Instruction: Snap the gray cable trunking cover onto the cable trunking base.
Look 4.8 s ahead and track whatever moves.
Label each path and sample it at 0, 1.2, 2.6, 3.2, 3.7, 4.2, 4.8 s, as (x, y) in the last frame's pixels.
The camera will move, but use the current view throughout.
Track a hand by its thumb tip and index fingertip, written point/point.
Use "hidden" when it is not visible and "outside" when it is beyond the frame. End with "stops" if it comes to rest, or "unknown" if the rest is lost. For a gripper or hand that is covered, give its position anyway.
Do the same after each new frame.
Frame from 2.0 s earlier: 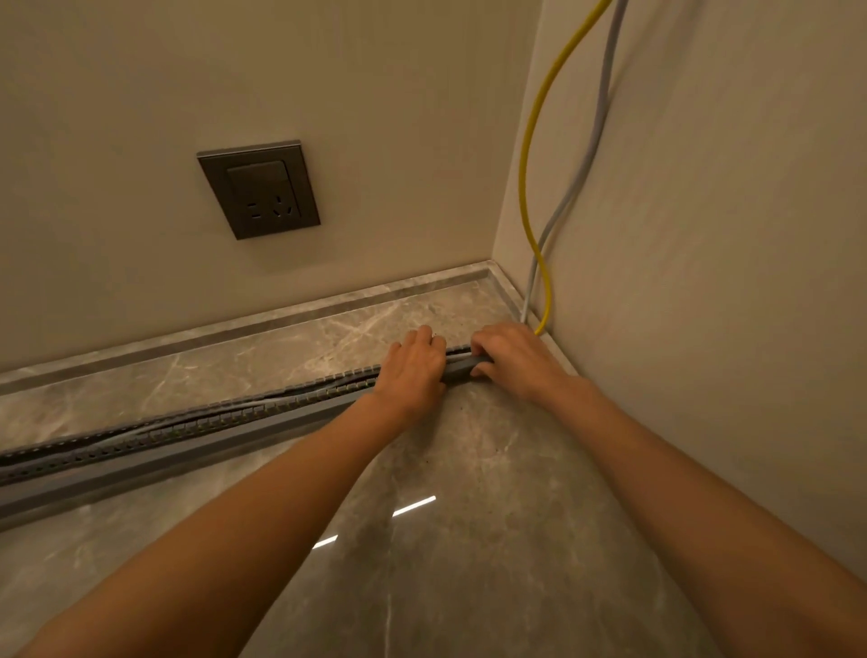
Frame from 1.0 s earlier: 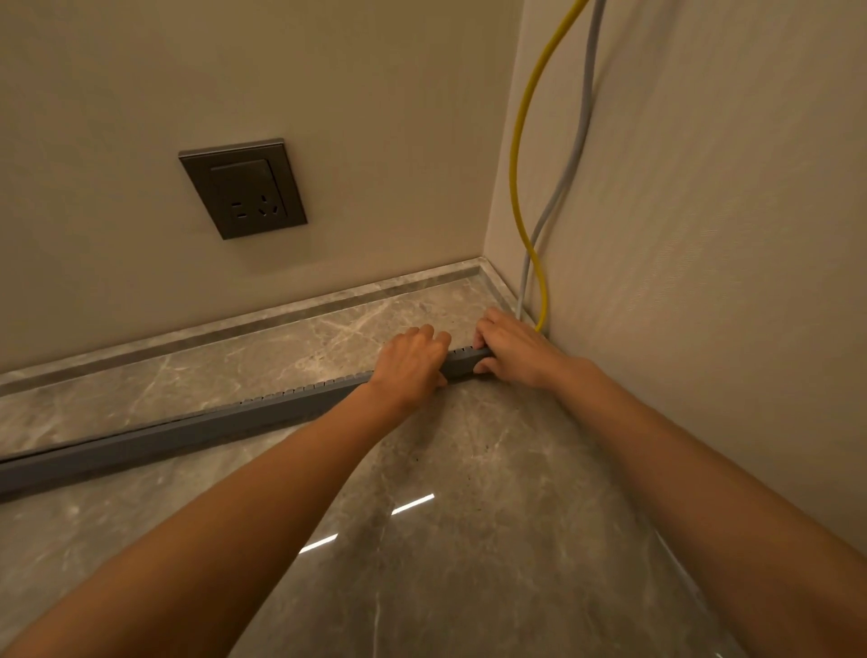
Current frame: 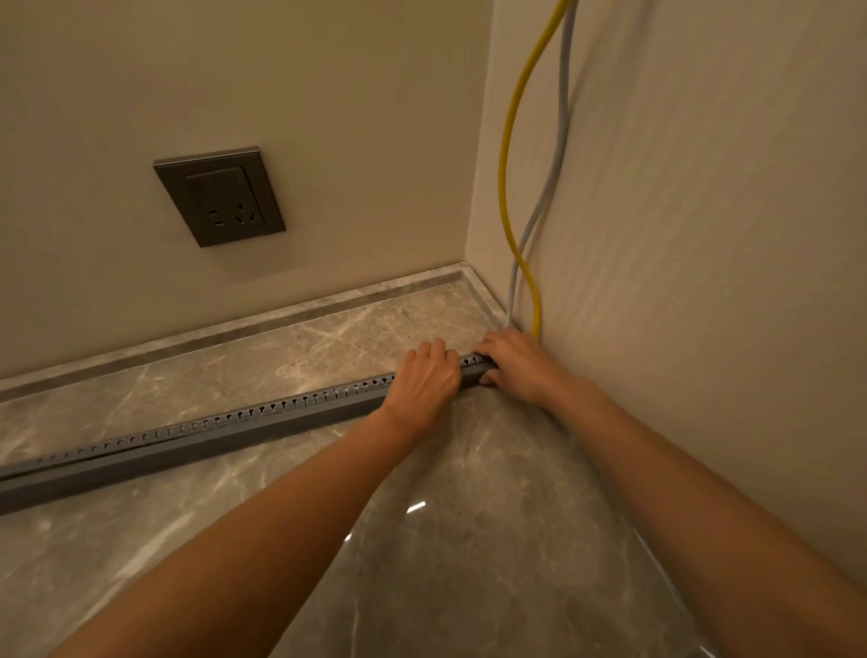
gray cable trunking cover: (230, 438) (248, 432) (159, 453) (125, 461) (136, 462) (92, 475) (56, 481)
gray slotted cable trunking base: (230, 419) (248, 413) (159, 434) (123, 443) (133, 442) (90, 455) (55, 461)
left hand: (425, 417)/(430, 396) (453, 371)/(445, 357) (354, 400)/(347, 385) (291, 417)/(294, 392) (296, 424)/(289, 395) (242, 435)/(238, 412) (154, 455)/(158, 429)
right hand: (477, 374)/(472, 352) (477, 371)/(473, 356) (379, 401)/(380, 383) (319, 412)/(324, 386) (328, 412)/(335, 390) (258, 429)/(270, 411) (205, 446)/(222, 424)

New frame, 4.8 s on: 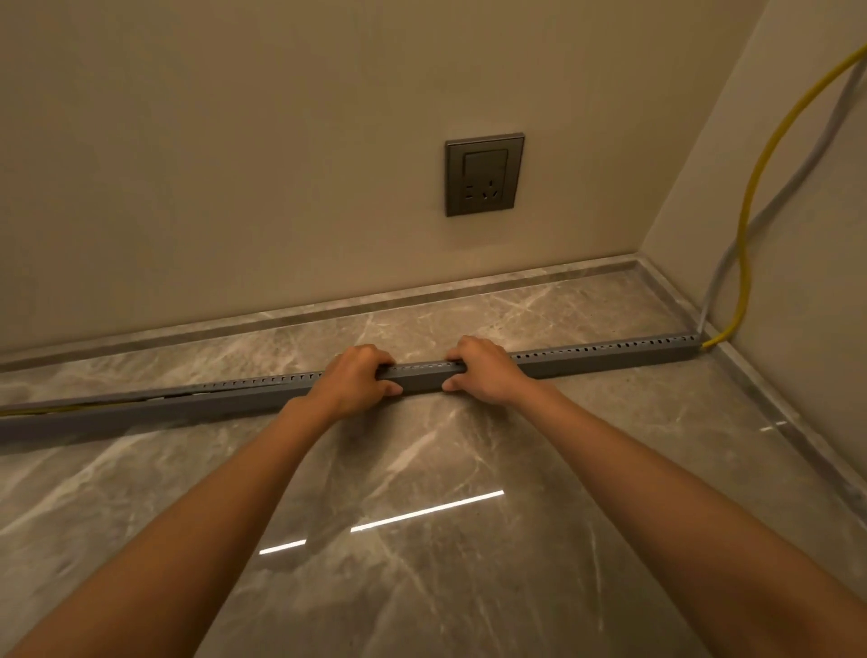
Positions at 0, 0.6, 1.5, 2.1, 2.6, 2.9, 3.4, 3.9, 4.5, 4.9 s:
gray cable trunking cover: (332, 391) (329, 392) (300, 396) (309, 398) (287, 401) (257, 401) (254, 403) (240, 405) (229, 404) (220, 406)
gray slotted cable trunking base: (332, 376) (329, 379) (300, 384) (308, 386) (286, 387) (258, 388) (255, 390) (241, 391) (229, 390) (221, 392)
left hand: (401, 382)/(396, 364) (392, 380)/(389, 366) (317, 392)/(317, 374) (279, 408)/(272, 388) (235, 409)/(235, 384) (201, 414)/(206, 391) (202, 406)/(205, 390) (160, 417)/(162, 403) (115, 415)/(114, 411) (103, 426)/(106, 407)
right hand: (439, 381)/(445, 367) (412, 386)/(420, 368) (336, 396)/(348, 377) (308, 398)/(313, 373) (264, 405)/(286, 385) (223, 409)/(239, 382) (227, 411)/(243, 389) (188, 416)/(210, 398) (122, 416)/(144, 398) (126, 416)/(147, 391)

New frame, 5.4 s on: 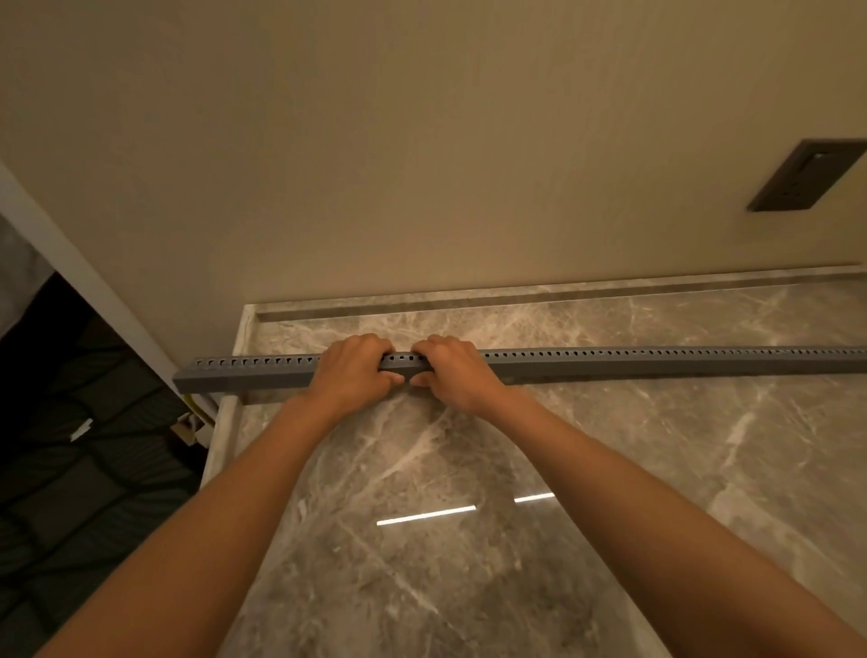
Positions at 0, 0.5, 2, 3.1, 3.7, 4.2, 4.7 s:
gray cable trunking cover: (555, 369) (555, 370) (489, 371) (563, 352) (648, 351) (652, 324) (641, 298)
gray slotted cable trunking base: (555, 355) (555, 355) (487, 354) (561, 366) (647, 364) (653, 335) (642, 309)
left hand: (402, 368)/(392, 354) (395, 371)/(387, 356) (247, 377)/(245, 351) (493, 358)/(495, 341) (739, 346)/(727, 336) (718, 315)/(710, 308) (689, 325)/(697, 315)
right hand: (412, 373)/(413, 352) (411, 373)/(414, 357) (282, 372)/(294, 360) (609, 368)/(603, 340) (836, 356)/(823, 336) (820, 313)/(806, 304) (801, 295)/(786, 278)

